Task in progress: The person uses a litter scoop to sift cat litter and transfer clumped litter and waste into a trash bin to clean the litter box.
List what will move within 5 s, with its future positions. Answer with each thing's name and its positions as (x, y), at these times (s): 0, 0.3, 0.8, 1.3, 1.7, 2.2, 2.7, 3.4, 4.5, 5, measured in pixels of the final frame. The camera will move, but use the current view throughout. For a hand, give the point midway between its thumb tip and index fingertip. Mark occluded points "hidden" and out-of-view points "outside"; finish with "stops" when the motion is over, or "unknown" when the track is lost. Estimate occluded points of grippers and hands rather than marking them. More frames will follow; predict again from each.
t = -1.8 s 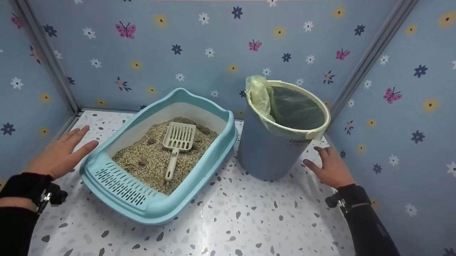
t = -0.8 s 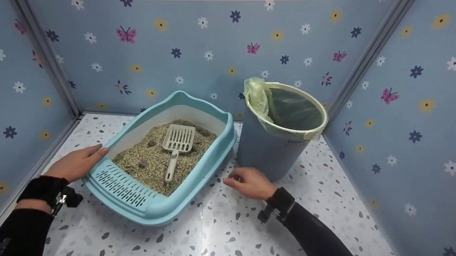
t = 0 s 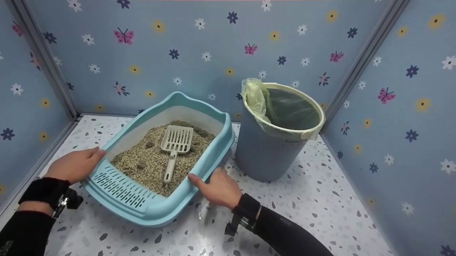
light blue litter box: (160, 159) (164, 159) (175, 160) (178, 160) (184, 161) stops
beige slotted litter scoop: (176, 145) (176, 145) (176, 145) (176, 145) (176, 145) (176, 145) (176, 145) (186, 145) (184, 146) (189, 157)
left hand: (96, 146) (98, 150) (114, 177) (123, 170) (131, 178) (132, 178) (136, 160) stops
right hand: (197, 172) (195, 172) (212, 163) (218, 167) (223, 164) (226, 166) (222, 167) (194, 168) (204, 151) (214, 154)

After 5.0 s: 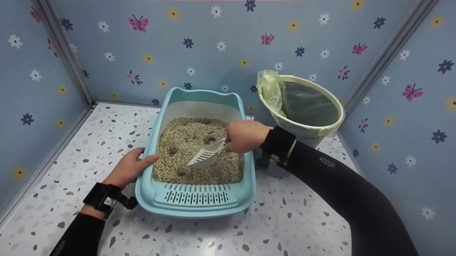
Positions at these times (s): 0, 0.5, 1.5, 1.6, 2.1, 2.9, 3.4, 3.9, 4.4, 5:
beige slotted litter scoop: (209, 154) (223, 171) (198, 172) (196, 171) (187, 167) (179, 167) (178, 166) (180, 164) (189, 148) (203, 135)
brown litter clump: (181, 172) (181, 172) (168, 170) (167, 169) (165, 169) (165, 167) (165, 166) (168, 162) (177, 144) (207, 137)
right hand: (226, 147) (233, 155) (205, 171) (200, 170) (193, 166) (195, 165) (194, 163) (197, 161) (206, 152) (218, 146)

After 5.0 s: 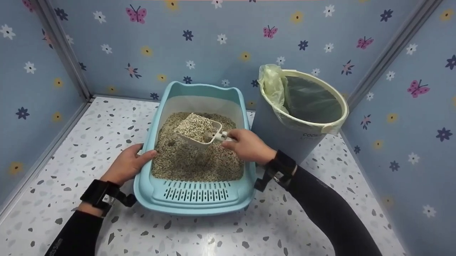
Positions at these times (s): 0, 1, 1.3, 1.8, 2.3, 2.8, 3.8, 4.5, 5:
beige slotted litter scoop: (203, 131) (206, 130) (210, 131) (208, 127) (213, 135) (212, 136) (211, 127) (218, 132) (215, 127)
brown litter clump: (207, 134) (208, 135) (211, 138) (210, 130) (213, 139) (212, 143) (202, 129) (216, 127) (211, 121)
right hand: (218, 142) (222, 142) (225, 142) (224, 141) (228, 143) (228, 146) (227, 140) (234, 142) (230, 139)

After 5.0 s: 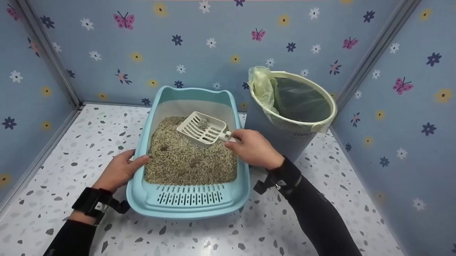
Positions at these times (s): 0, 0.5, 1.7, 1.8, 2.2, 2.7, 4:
beige slotted litter scoop: (207, 130) (206, 130) (293, 79) (299, 78) (299, 85) (294, 88) (233, 119)
brown litter clump: (203, 124) (201, 124) (288, 74) (295, 73) (285, 89) hidden hidden
right hand: (223, 142) (224, 141) (303, 94) (308, 93) (310, 99) (317, 98) (253, 122)

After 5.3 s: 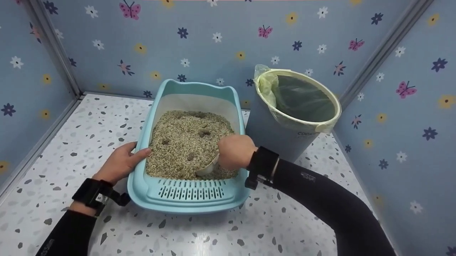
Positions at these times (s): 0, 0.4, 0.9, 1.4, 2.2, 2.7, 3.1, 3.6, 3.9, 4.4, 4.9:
beige slotted litter scoop: (209, 166) (199, 161) (186, 154) (182, 153) (181, 153) (181, 152) (182, 152) (183, 144) (185, 139) (190, 127) (202, 128)
brown litter clump: (191, 156) (186, 153) (177, 151) (176, 153) (174, 153) (176, 152) (178, 152) (181, 147) (183, 142) (188, 131) (200, 134)
right hand: (223, 153) (214, 155) (198, 151) (193, 152) (189, 154) (191, 153) (193, 152) (194, 149) (197, 145) (200, 137) (212, 138)

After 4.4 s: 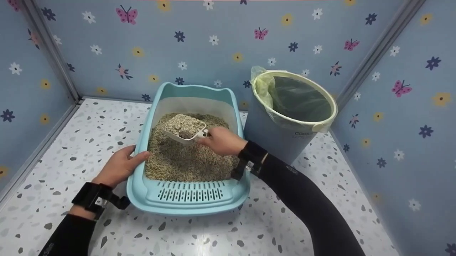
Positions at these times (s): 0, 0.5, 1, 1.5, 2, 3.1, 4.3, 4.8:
beige slotted litter scoop: (188, 129) (200, 130) (201, 133) (199, 129) (209, 135) hidden (203, 134) (208, 136)
brown litter clump: (186, 134) (199, 136) (199, 139) (196, 135) (207, 140) hidden (200, 140) (203, 141)
right hand: (199, 139) (210, 140) (212, 143) (213, 142) (218, 142) unknown

